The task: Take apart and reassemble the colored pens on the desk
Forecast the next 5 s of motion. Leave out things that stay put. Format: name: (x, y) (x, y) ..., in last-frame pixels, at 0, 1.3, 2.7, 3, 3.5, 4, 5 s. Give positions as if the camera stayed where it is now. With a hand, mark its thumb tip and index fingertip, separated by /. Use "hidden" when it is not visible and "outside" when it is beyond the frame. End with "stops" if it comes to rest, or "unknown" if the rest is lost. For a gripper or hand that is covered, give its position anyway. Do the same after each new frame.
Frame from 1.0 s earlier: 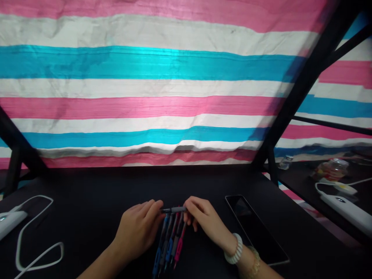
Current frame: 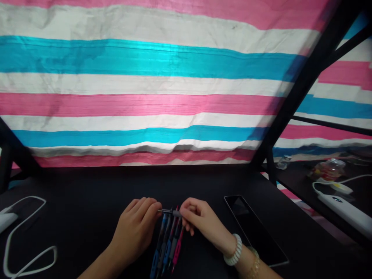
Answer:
grey-grip black pen: (167, 212) (170, 200) (171, 208) (171, 211) (169, 209) (168, 210) (167, 215)
left hand: (158, 210)/(162, 210) (153, 202)/(155, 200) (160, 211)/(164, 206) (162, 214)/(166, 211) (160, 212)/(164, 209) (159, 211)/(163, 209) (153, 213)/(163, 216)
right hand: (179, 207)/(182, 213) (189, 203)/(189, 203) (184, 208)/(184, 205) (183, 210)/(182, 210) (186, 209)/(184, 211) (184, 209)/(183, 212) (180, 209)/(191, 228)

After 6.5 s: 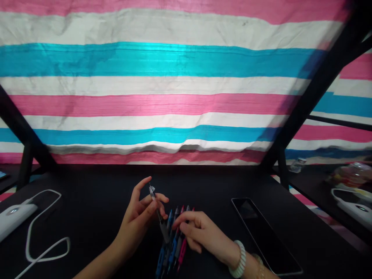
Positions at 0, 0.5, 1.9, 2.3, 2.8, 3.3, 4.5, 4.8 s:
grey-grip black pen: (160, 217) (153, 223) (138, 231) (122, 243) (125, 230) (128, 219) stops
blue pen: (163, 246) (163, 246) (163, 246) (163, 246) (163, 246) (163, 246) (169, 222) (167, 217)
left hand: (157, 199)/(150, 178) (160, 203)/(153, 189) (153, 201)/(147, 186) (139, 208)/(139, 196) (138, 216)/(152, 206) (178, 242)/(179, 245) (167, 223)/(165, 233) (163, 220)/(164, 222)
right hand: (177, 225)/(172, 233) (180, 220)/(178, 224) (181, 217)/(181, 220) (182, 217)/(181, 220) (184, 213)/(182, 217) (187, 213)/(184, 214) (181, 222)/(180, 223) (182, 217)/(182, 216)

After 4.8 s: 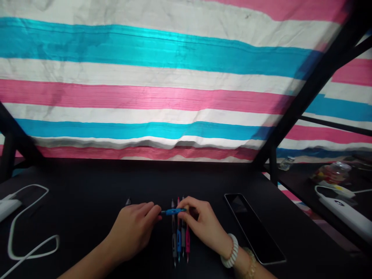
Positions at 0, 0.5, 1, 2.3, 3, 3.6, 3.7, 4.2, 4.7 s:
blue pen: (162, 212) (161, 212) (163, 213) (168, 200) (178, 193) (168, 193) (168, 194) (169, 205) (167, 206)
left hand: (158, 215)/(159, 217) (158, 214)/(159, 213) (159, 217)/(163, 210) (150, 200)/(157, 196) (154, 197)/(156, 195) (153, 197)/(151, 192) (153, 198)/(151, 191) (159, 207)/(155, 204) (160, 210)/(155, 208)
right hand: (177, 212)/(176, 211) (178, 207)/(181, 217) (179, 203)/(180, 217) (185, 199)/(185, 204) (189, 197)/(188, 198) (196, 194)/(195, 192) (195, 194)/(195, 194) (182, 207)/(186, 204) (186, 203)/(185, 202)

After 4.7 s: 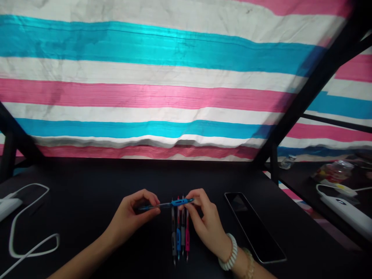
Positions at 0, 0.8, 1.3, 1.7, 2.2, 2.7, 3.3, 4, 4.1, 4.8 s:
blue pen: (166, 205) (164, 202) (165, 202) (165, 206) (162, 209) (162, 209) (163, 199) (148, 220) (150, 220) (147, 222)
left hand: (160, 208)/(155, 207) (159, 204)/(155, 203) (159, 202)/(154, 202) (157, 206)/(162, 197) (150, 207)/(164, 203) (147, 206)/(163, 205) (150, 195)/(145, 174) (147, 189)/(143, 182) stops
right hand: (186, 202)/(185, 201) (184, 203)/(182, 203) (184, 204)/(183, 205) (184, 204)/(190, 221) (179, 204)/(190, 225) (181, 204)/(191, 225) (179, 205)/(183, 225) (180, 201)/(173, 208) (181, 201)/(174, 208) (185, 200)/(181, 200)

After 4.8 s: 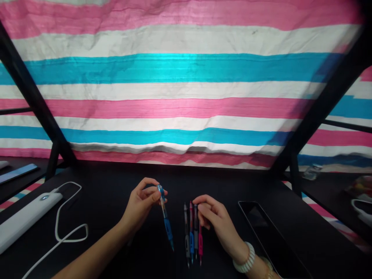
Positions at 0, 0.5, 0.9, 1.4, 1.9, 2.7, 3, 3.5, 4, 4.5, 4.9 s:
blue pen: (166, 217) (160, 218) (146, 212) (144, 221) (152, 200) stops
grey-grip black pen: (187, 234) (187, 234) (187, 234) (187, 234) (187, 234) (181, 215) (178, 217) (178, 219) (176, 211) stops
left hand: (163, 191)/(157, 184) (161, 190)/(157, 183) (154, 189)/(151, 182) (149, 199)/(153, 195) (174, 224)/(188, 222) (170, 214)/(181, 212) (173, 218)/(174, 223) (175, 219)/(172, 233) (174, 214)/(177, 209) stops
right hand: (197, 203)/(194, 204) (197, 205)/(194, 205) (197, 206)/(193, 206) (195, 205)/(192, 209) (198, 203)/(195, 205) (188, 219)/(188, 227) (190, 217)/(184, 221) (192, 218)/(183, 221) (191, 210)/(193, 222) (191, 210)/(193, 220) (190, 212)/(191, 212)

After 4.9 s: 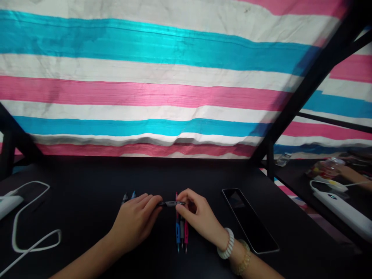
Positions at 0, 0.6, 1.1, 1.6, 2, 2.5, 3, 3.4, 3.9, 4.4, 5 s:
grey-grip black pen: (162, 204) (162, 204) (165, 205) (168, 200) (168, 195) (170, 192) (169, 187) (167, 192) (167, 193) (165, 202) (163, 203)
left hand: (160, 208)/(163, 203) (157, 206)/(160, 204) (158, 205)/(162, 203) (151, 201)/(162, 196) (149, 194)/(158, 190) (150, 192)/(151, 188) (152, 192)/(148, 185) (151, 194)/(146, 185) (152, 194)/(146, 191) (158, 204)/(151, 202) (158, 202)/(152, 201)
right hand: (176, 204)/(177, 204) (175, 204)/(178, 207) (177, 210)/(179, 205) (183, 205)/(185, 200) (190, 204)/(191, 197) (182, 204)/(185, 196) (191, 196)/(193, 192) (189, 197)/(191, 195) (185, 198)/(184, 197) (182, 203)/(178, 204) (180, 207)/(178, 212)

